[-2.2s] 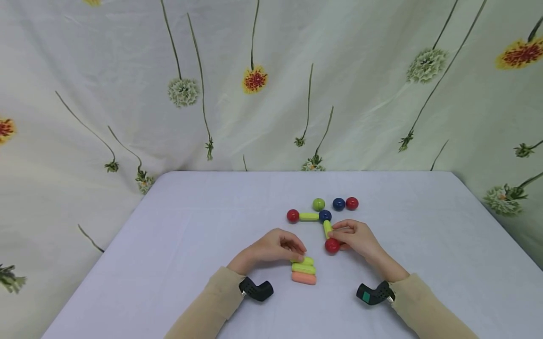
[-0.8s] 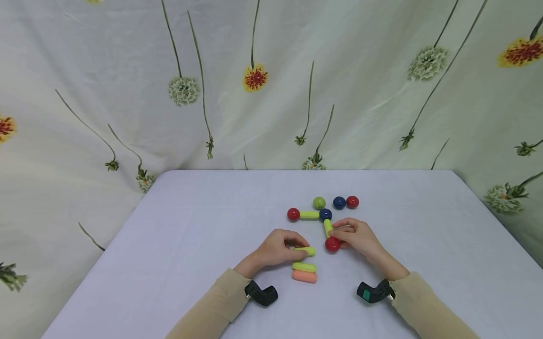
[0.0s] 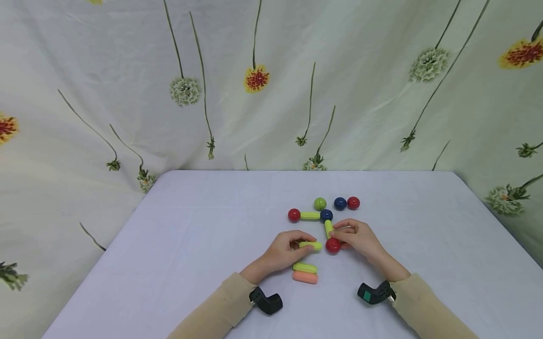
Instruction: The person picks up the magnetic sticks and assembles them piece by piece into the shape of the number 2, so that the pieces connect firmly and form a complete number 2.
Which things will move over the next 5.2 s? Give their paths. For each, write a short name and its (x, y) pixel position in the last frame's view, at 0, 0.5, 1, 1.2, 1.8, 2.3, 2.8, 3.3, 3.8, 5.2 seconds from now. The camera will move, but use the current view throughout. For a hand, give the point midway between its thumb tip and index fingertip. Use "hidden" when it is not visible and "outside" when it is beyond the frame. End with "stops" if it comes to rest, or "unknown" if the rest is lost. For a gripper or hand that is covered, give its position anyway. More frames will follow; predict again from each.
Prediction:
left hand: (304, 244) (306, 245) (306, 245) (306, 245) (306, 246) (306, 245) (306, 245) (305, 244) (301, 227) (313, 201)
right hand: (321, 230) (321, 230) (321, 230) (321, 231) (321, 230) (321, 230) (321, 239) stops

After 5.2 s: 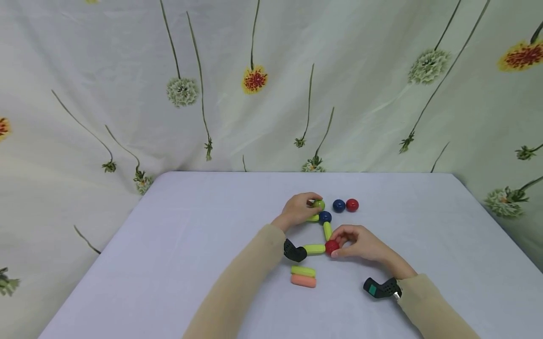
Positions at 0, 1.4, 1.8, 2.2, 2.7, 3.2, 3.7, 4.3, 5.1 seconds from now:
yellow-green magnetic stick: (314, 250) (313, 243) (313, 240) (313, 238) stops
green magnetic ball: (319, 204) (308, 208) (302, 223) (295, 231) (293, 236) stops
joined chain of yellow-green sticks with red and blue balls: (325, 218) (323, 213) (322, 210) (322, 209) stops
left hand: (312, 203) (298, 205) (292, 220) (286, 229) (284, 235) stops
right hand: (320, 246) (318, 239) (318, 236) (318, 235) stops

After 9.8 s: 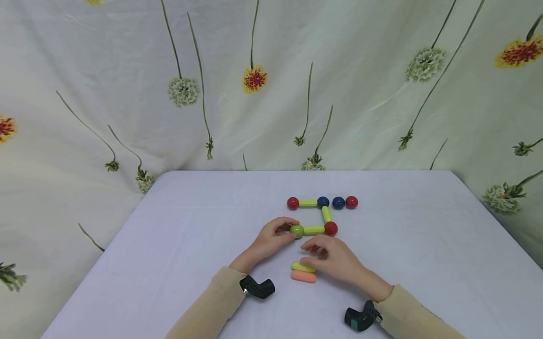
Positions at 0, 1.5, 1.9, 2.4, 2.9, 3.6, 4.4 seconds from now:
yellow-green magnetic stick: (303, 267) (303, 265) (304, 261) (305, 255) (306, 251) (307, 248) (306, 246)
right hand: (291, 254) (290, 262) (291, 261) (292, 252) (294, 246) (296, 244) (296, 242)

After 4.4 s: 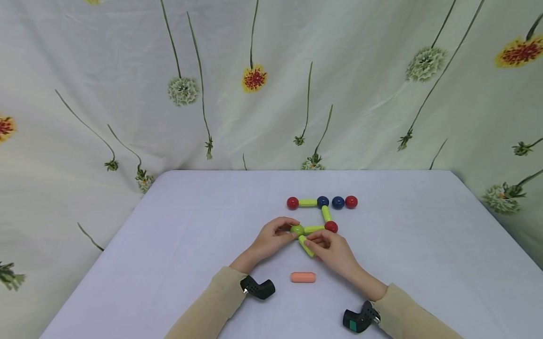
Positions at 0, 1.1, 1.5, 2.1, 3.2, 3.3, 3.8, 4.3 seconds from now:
right hand: (296, 242) (294, 245) (293, 246) (292, 248) (328, 210) (332, 207) (340, 202) (343, 201)

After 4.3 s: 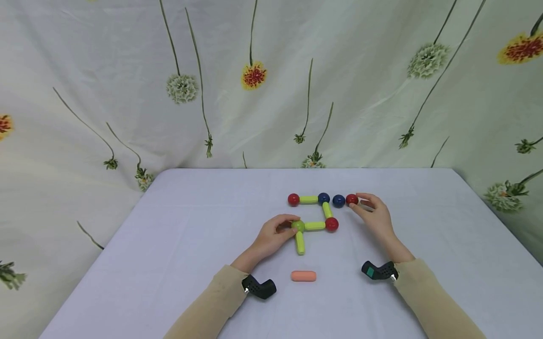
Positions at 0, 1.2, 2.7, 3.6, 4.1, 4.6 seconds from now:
red magnetic ball: (352, 200) (352, 203) (336, 217) (321, 244) (317, 253) (314, 256)
right hand: (343, 199) (342, 202) (323, 217) (311, 244) (307, 253) (303, 255)

